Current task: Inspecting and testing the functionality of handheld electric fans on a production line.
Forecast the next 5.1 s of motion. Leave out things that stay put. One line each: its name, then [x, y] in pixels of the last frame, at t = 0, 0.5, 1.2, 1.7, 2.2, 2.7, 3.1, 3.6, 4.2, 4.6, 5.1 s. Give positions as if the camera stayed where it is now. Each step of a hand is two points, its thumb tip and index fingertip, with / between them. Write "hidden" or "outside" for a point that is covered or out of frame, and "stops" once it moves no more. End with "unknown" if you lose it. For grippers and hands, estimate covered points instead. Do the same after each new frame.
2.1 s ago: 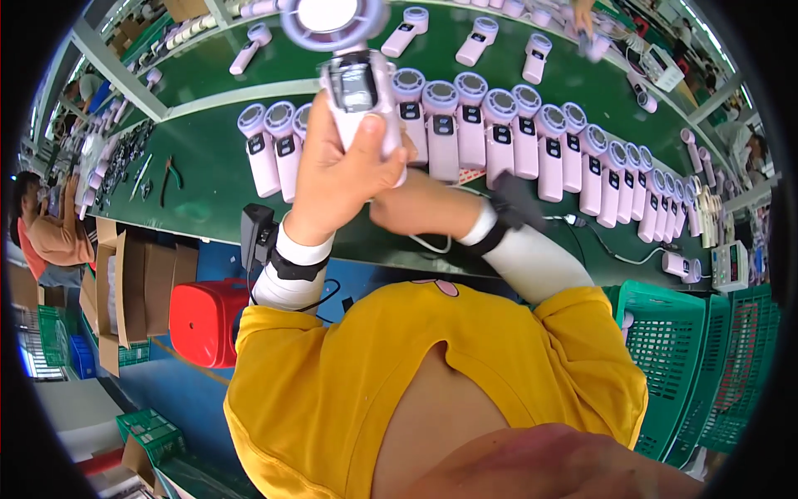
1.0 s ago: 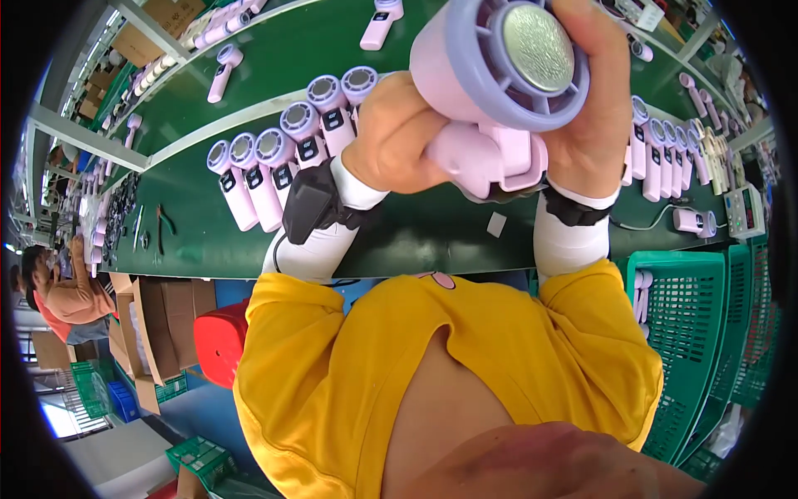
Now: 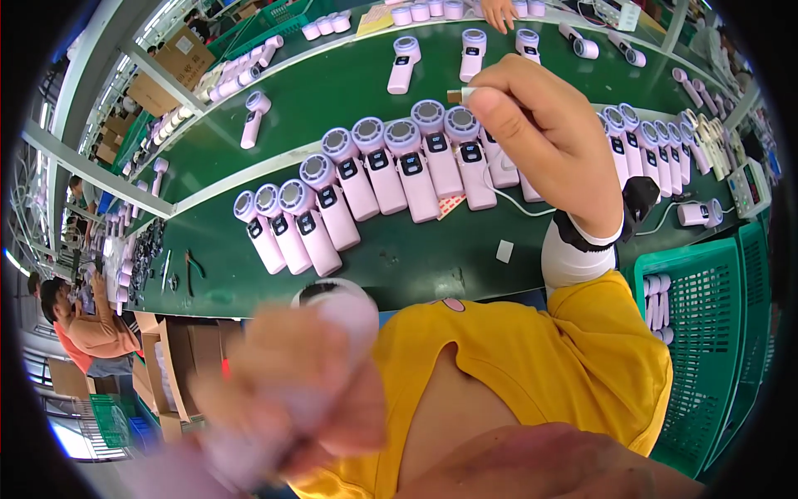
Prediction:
lilac handheld fan: [256, 418] [402, 134] [420, 98] [219, 401] [366, 44] [502, 57] stops
lilac handheld fan: [283, 228] [283, 228] [283, 228] [283, 228] [283, 228] [283, 228] [283, 228] [288, 171] [469, 163] [343, 118] [172, 305]
white USB charging cable: [496, 191] [490, 189] [494, 198] [507, 166] [554, 147] [566, 141] [527, 162] [491, 215] [520, 197] [507, 169] [512, 156]
left hand: [302, 453]/[214, 404] [336, 137]/[405, 103] [425, 141]/[410, 68] [255, 419]/[198, 364] [387, 58]/[379, 54] [338, 45]/[330, 41] [272, 238]/[252, 241] [342, 210]/[328, 191] [488, 188]/[475, 125] [314, 204]/[358, 116] [212, 390]/[149, 287]
right hand: [481, 103]/[484, 100] [464, 112]/[465, 131] [459, 116]/[479, 136] [674, 71]/[638, 54] [755, 153]/[726, 125] unknown

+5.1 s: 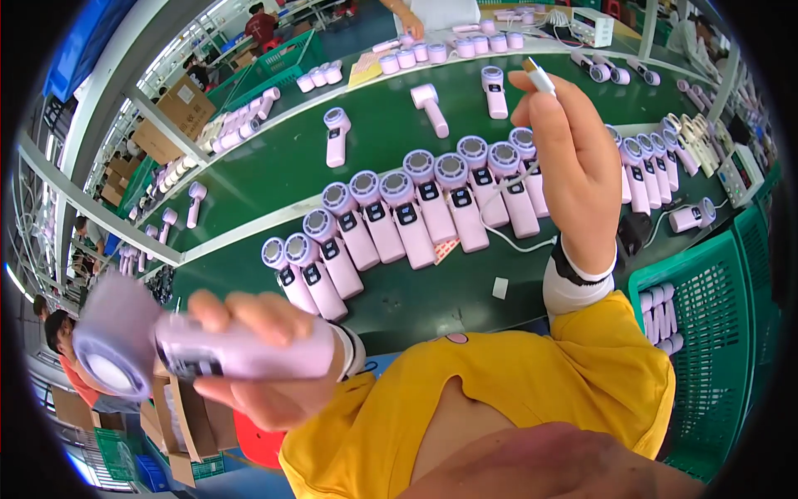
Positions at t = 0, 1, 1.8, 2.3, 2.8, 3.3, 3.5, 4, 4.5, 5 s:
lilac handheld fan: [199, 347] [389, 169] [198, 350] [422, 89] [435, 111] stops
lilac handheld fan: [288, 277] [288, 277] [288, 277] [288, 277] [287, 275] [286, 274] [271, 277] [446, 196] [480, 190] [460, 202]
white USB charging cable: [486, 206] [476, 234] [517, 193] [600, 191] [605, 182] [517, 211] [505, 220] [497, 263] [508, 247] [504, 239]
left hand: [235, 417]/[178, 331] [406, 234]/[399, 151] [258, 401]/[247, 348] [434, 98]/[431, 98] [412, 84]/[402, 81] [293, 290]/[286, 298] [285, 289]/[279, 300] [473, 252]/[449, 218] [471, 230]/[450, 182] [476, 271]/[484, 223]
right hand: [546, 102]/[527, 97] [439, 182]/[463, 205] [602, 120]/[579, 117] [754, 186]/[731, 159] [756, 190]/[734, 166] [713, 156]/[681, 135] [672, 147]/[639, 120] [536, 122]/[477, 85] [526, 95]/[495, 100] [523, 156]/[506, 118]

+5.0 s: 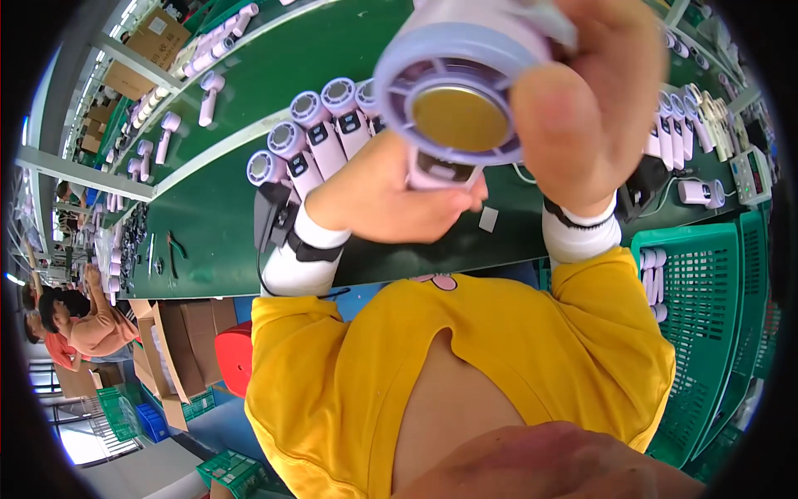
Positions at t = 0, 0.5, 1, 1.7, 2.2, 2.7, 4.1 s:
lilac handheld fan: [455, 106] [170, 388] [299, 90] [373, 43] [84, 284] outside outside
lilac handheld fan: [267, 175] [267, 175] [267, 175] [267, 175] [267, 175] [267, 175] [270, 158]
white USB charging cable: [522, 176] [502, 126] [474, 163] [478, 170] [517, 101] [584, 115] [466, 194]
left hand: [468, 206]/[484, 146] [245, 478]/[176, 448] [275, 87]/[359, 73] [388, 94]/[375, 14] [124, 334]/[85, 217] outside [297, 169]/[282, 169]
right hand: [579, 45]/outside outside/[584, 2] [460, 68]/[463, 88] [436, 59]/[463, 88] [695, 40]/[662, 19] unknown

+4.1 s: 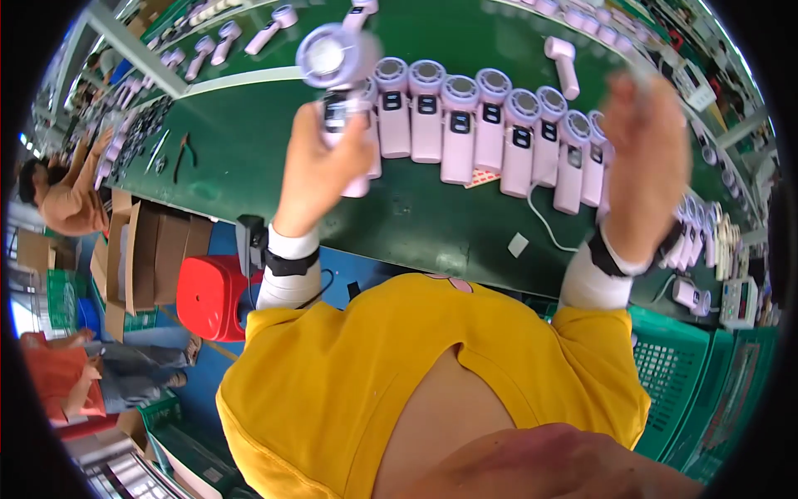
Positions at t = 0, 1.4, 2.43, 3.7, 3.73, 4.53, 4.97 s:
lilac handheld fan: [342, 106] [314, 212] [538, 103] [378, 372] [314, 145] [615, 74] [615, 74]
lilac handheld fan: [369, 128] [369, 128] [369, 128] [369, 128] [369, 128] [343, 116] [335, 113]
white USB charging cable: [539, 215] [564, 171] [578, 201] [608, 165] [610, 167] [660, 206] [614, 177]
left hand: [370, 127]/[347, 122] [327, 370]/[212, 156] [529, 139]/[573, 90] [207, 244]/[179, 103] [280, 187]/[267, 58] [538, 20]/[533, 12] [340, 145]/[323, 137]
right hand: [650, 94]/[622, 84] [678, 113]/[665, 85] [609, 133]/[596, 155] [755, 174]/[733, 142] [763, 193]/[744, 158] unknown

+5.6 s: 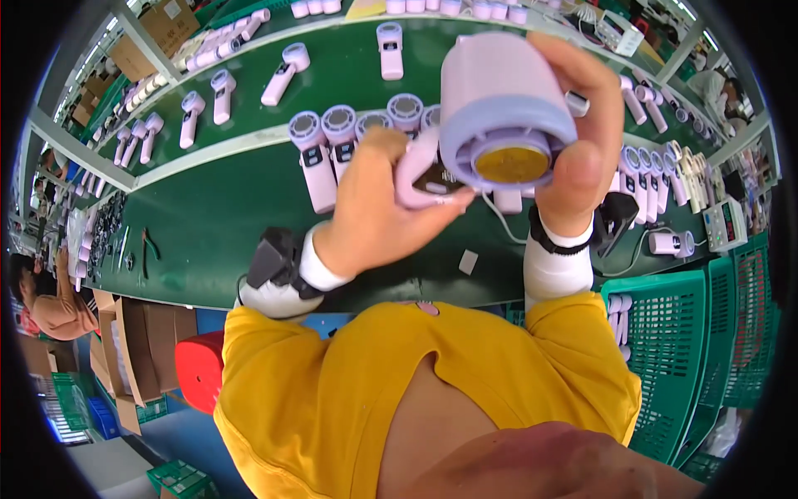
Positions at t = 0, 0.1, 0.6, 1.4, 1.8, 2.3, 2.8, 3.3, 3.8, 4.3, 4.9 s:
lilac handheld fan: [480, 137] [469, 129] [470, 143] [184, 338] [440, 96] [440, 80] [358, 36] [174, 404] [415, 43] [440, 39] [440, 39]
lilac handheld fan: [313, 161] [313, 161] [313, 161] [313, 161] [313, 161] [313, 161] [313, 161] [313, 161] [313, 161] [313, 161] [447, 127]
white USB charging cable: [499, 217] [496, 212] [516, 213] [438, 113] [499, 221] [491, 228] [478, 204] [554, 171] [613, 220] [593, 199] [484, 223]
left hand: [463, 196]/[414, 144] [456, 183]/[409, 132] [475, 210]/[466, 145] [203, 312]/[201, 173] [422, 132]/[452, 83] [427, 138]/[446, 55] [390, 136]/[374, 48] [185, 337]/[160, 248] [423, 73]/[418, 69] [337, 159]/[320, 147] [440, 218]/[412, 169]
right hand: [590, 125]/[544, 42] [590, 110]/[535, 38] [569, 86]/[546, 59] [460, 118]/[461, 114] [498, 131]/[493, 148] [497, 132]/[504, 141] [524, 110]/[513, 116] [726, 154]/[711, 134] [753, 339]/[744, 327] [760, 289]/[747, 274] [558, 71]/[519, 38]

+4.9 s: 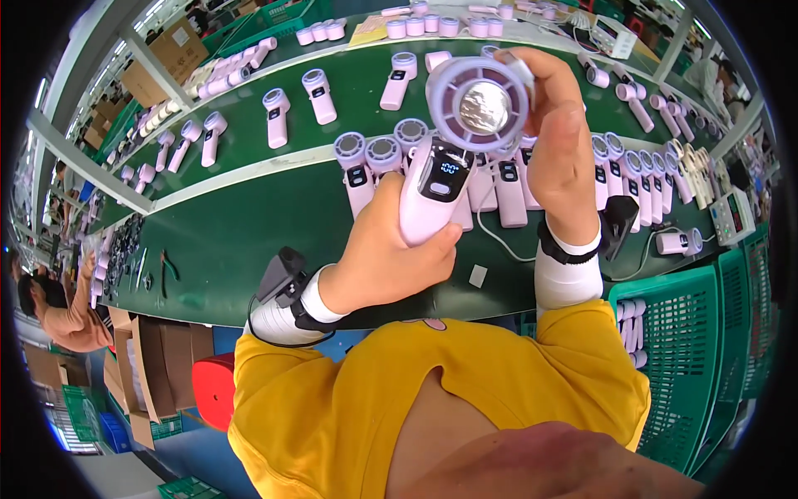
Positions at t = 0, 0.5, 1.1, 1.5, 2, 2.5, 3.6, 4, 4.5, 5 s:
lilac handheld fan: [455, 147] [485, 173] [206, 413] [203, 384] [435, 145] [427, 114] [441, 49] [454, 80] [454, 80] hidden
lilac handheld fan: [357, 175] [357, 175] [357, 175] [357, 175] [357, 175] [357, 175] [357, 175] [357, 175] [330, 176] [423, 157]
white USB charging cable: [489, 228] [529, 246] [463, 139] [454, 151] [487, 240] [472, 230] [604, 206] [616, 208] [509, 232] [468, 232]
left hand: [453, 228]/[426, 186] [482, 246]/[482, 176] [223, 422]/[168, 310] [236, 405]/[190, 277] [407, 186]/[438, 118] [410, 157]/[418, 124] [452, 73]/[439, 60] [457, 67]/[441, 59] [338, 199]/[324, 196] [454, 219]/[421, 176]
right hand: [542, 93]/[511, 64] [567, 104]/[533, 78] [456, 149]/[450, 133] [450, 157]/[449, 150] [494, 176]/[495, 186] [465, 134]/[471, 146] [768, 266]/[757, 243] [765, 271]/[756, 251] [686, 146]/[666, 123] [496, 84]/[466, 58]

